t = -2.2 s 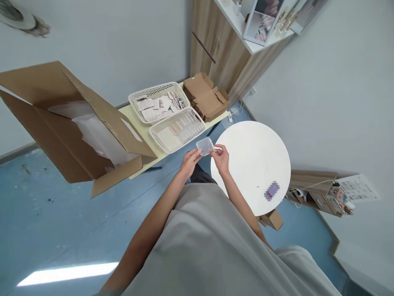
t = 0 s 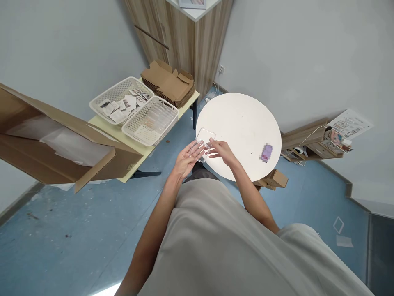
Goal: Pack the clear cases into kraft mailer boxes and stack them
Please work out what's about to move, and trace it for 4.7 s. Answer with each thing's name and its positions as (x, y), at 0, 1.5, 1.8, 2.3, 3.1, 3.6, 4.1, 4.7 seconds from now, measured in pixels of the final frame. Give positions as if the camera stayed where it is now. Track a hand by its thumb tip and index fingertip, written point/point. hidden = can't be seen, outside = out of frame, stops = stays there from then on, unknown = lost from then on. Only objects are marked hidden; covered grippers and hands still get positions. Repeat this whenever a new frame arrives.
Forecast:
clear hinged plastic case: (205, 141) (207, 125) stops
card of purple press-on nails: hidden hidden hidden hidden (120, 106) (132, 95) (172, 127) (185, 141)
left hand: (199, 159)/(198, 141) (163, 103)/(164, 99) (152, 99)/(153, 95) (123, 106)/(122, 106) (118, 118)/(117, 119) (128, 104)/(129, 108) (161, 121)/(159, 119) (184, 145)/(175, 137)
right hand: (209, 136)/(206, 146) (210, 128)/(211, 129) (200, 110)/(201, 113) (133, 100)/(132, 98) (127, 109)/(121, 104) (137, 94)/(139, 98) (176, 122)/(175, 130) (185, 142)/(192, 143)

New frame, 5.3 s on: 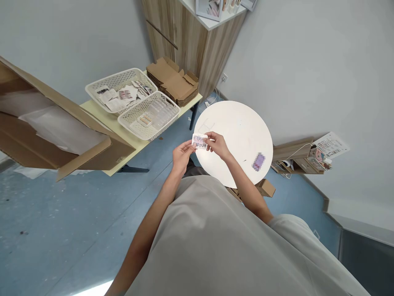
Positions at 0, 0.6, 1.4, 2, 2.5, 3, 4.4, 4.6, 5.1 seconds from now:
card of purple press-on nails: (200, 141) (204, 140) (199, 142) (192, 138) (196, 143) (191, 143) (200, 130) (200, 128) (202, 131)
left hand: (196, 144)/(193, 141) (205, 145)/(203, 144) (194, 144)/(192, 145) (189, 143)/(184, 138) (193, 144)/(192, 147) (190, 146)/(190, 148) (193, 132)/(194, 133) (194, 130)/(196, 131) (198, 133)/(198, 132)
right hand: (201, 138)/(202, 138) (202, 140)/(204, 140) (205, 138)/(206, 140) (195, 137)/(197, 143) (197, 140)/(200, 144) (190, 139)/(193, 143) (204, 135)/(202, 133) (203, 131)/(203, 131) (203, 132)/(205, 135)

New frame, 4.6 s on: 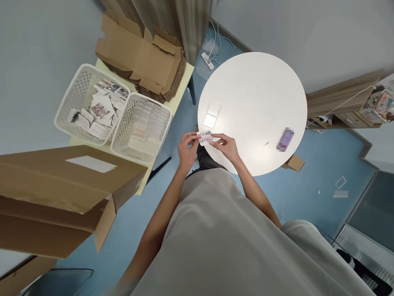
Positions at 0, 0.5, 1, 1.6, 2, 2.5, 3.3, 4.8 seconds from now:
clear hinged plastic case: (212, 115) (212, 115) (212, 115) (212, 115) (212, 115) (210, 121) (209, 125) (214, 103)
card of purple press-on nails: (206, 138) (209, 122) (209, 120) (209, 120) (214, 103) stops
left hand: (198, 138)/(201, 138) (204, 126)/(204, 122) (204, 123)/(205, 120) (204, 123)/(204, 117) (206, 115)/(205, 108) (205, 113)/(205, 113) (202, 128)/(202, 128) (196, 116)/(196, 115)
right hand: (210, 141)/(210, 136) (210, 125)/(213, 126) (210, 124)/(212, 125) (212, 124)/(213, 126) (217, 116)/(218, 115) (219, 120)/(216, 121) (211, 132)/(211, 135) (218, 110)/(217, 116)

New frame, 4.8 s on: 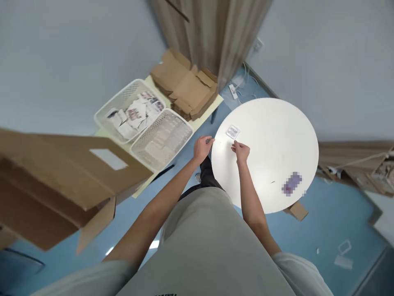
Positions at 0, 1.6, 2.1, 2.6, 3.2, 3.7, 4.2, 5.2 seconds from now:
white translucent wrapping sheet: hidden (76, 173) outside outside (168, 162) (261, 164) (254, 165) (252, 163)
left hand: (214, 140)/(214, 139) (76, 228)/(64, 220) (69, 221)/(48, 217) (41, 242)/outside (155, 250)/(140, 202) (247, 187)/(240, 184) (246, 176)/(244, 174) unknown
right hand: (235, 140)/(233, 145) (85, 200)/(85, 204) outside unknown

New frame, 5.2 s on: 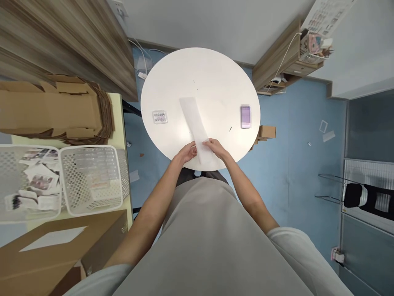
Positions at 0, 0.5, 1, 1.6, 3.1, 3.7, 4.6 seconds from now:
clear hinged plastic case: (159, 117) (159, 117) (159, 117) (159, 117) (159, 117) (163, 117) (199, 143)
card of purple press-on nails: (159, 117) (159, 117) (159, 117) (159, 117) (159, 117) (163, 117) (200, 143)
white translucent wrapping sheet: (196, 129) (203, 128) (207, 133) (199, 128) (200, 125) (200, 125) (204, 124)
right hand: (202, 142)/(204, 145) (208, 139)/(207, 141) (215, 134)/(209, 137) (214, 142)/(222, 145) (204, 140)/(206, 120) (212, 142)/(219, 131) (217, 149)/(218, 150)

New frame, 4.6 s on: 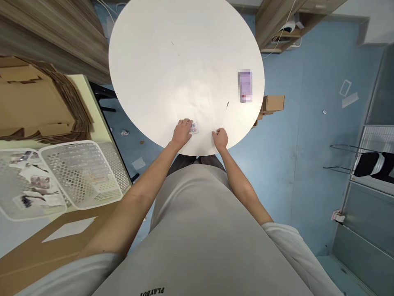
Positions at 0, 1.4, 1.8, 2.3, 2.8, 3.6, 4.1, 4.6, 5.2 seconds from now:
white translucent wrapping sheet: (196, 103) (185, 97) (178, 94) (181, 99) (183, 99) (178, 98) (176, 96) (175, 94) (181, 105)
left hand: (189, 134)/(194, 122) (188, 128)/(188, 130) (184, 131)/(184, 131) (183, 130)/(181, 125) (194, 142)/(195, 124) (190, 132)/(187, 123) (182, 121)/(184, 126) (183, 118)/(184, 112) (190, 130)/(187, 122)
right hand: (214, 131)/(215, 131) (190, 137)/(190, 139) (197, 129)/(199, 126) (194, 128)/(197, 131) (194, 128)/(199, 132) (198, 128)/(192, 123) (192, 118)/(194, 119) (191, 116)/(184, 115) (194, 128)/(191, 122)

